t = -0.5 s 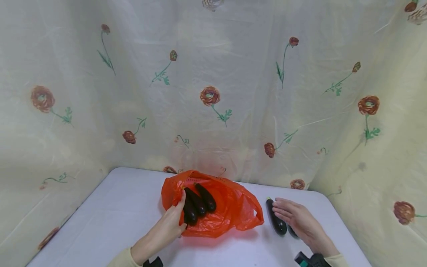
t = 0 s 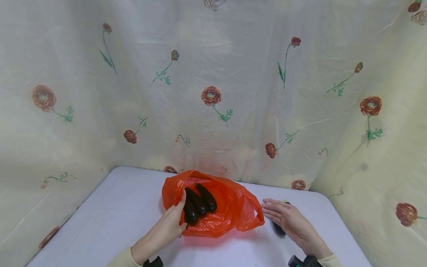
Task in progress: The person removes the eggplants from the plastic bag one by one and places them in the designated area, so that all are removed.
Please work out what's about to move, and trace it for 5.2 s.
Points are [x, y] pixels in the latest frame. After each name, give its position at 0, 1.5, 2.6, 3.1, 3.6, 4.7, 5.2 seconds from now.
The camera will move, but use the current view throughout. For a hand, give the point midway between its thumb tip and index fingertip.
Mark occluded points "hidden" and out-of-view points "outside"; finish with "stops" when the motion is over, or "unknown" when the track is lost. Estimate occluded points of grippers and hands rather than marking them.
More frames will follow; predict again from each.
right hand: [267, 195] [236, 197] [225, 188] [225, 188] [222, 189] [212, 190] [214, 190]

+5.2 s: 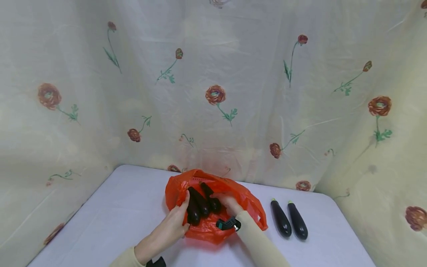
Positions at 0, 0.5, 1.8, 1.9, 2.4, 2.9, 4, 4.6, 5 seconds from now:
dark purple eggplant: [211, 198] [212, 195] [210, 198] [210, 199] [210, 203] [211, 208] [217, 220] [229, 222] [238, 219]
right hand: [217, 190] [219, 188] [219, 190] [219, 191] [219, 196] [221, 200] [226, 212] [236, 213] [246, 210]

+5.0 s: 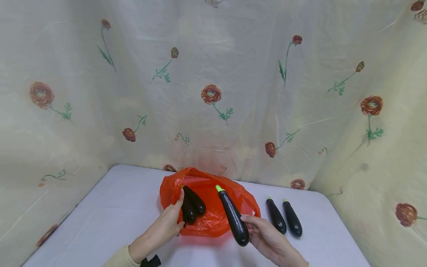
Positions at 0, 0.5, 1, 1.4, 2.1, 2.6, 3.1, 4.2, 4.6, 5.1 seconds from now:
dark purple eggplant: [234, 217] [248, 213] [259, 210] [271, 207] [287, 203] [297, 205] [301, 206] [307, 214] [309, 217] [310, 222]
right hand: [242, 209] [256, 206] [267, 205] [279, 203] [293, 200] [302, 202] [305, 204] unknown

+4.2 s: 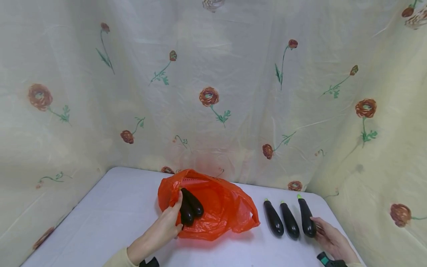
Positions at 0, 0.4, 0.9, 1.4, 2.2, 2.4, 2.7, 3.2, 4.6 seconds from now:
dark purple eggplant: [304, 215] [306, 218] [307, 223] [308, 224] [308, 223] [302, 222] stops

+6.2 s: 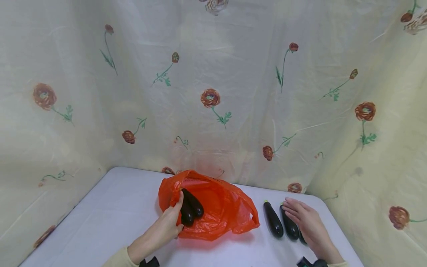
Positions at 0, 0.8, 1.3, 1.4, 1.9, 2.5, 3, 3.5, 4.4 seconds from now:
right hand: [288, 194] [267, 188] [262, 187] [260, 187] [248, 184] [231, 185] [220, 186] [213, 188] [208, 189]

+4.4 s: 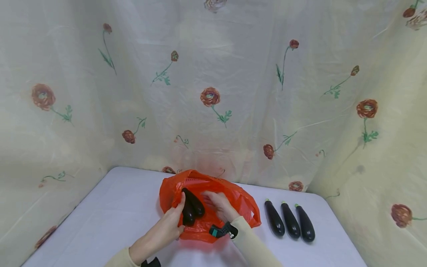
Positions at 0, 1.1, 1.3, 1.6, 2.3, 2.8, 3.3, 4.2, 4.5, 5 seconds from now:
dark purple eggplant: [195, 202] [194, 202] [194, 202] [195, 202] [197, 202] [200, 203] [202, 205] [204, 210] [205, 213] [210, 213]
right hand: [208, 188] [203, 196] [203, 197] [204, 197] [208, 198] [211, 199] [211, 202] [211, 209] [213, 212] [218, 213]

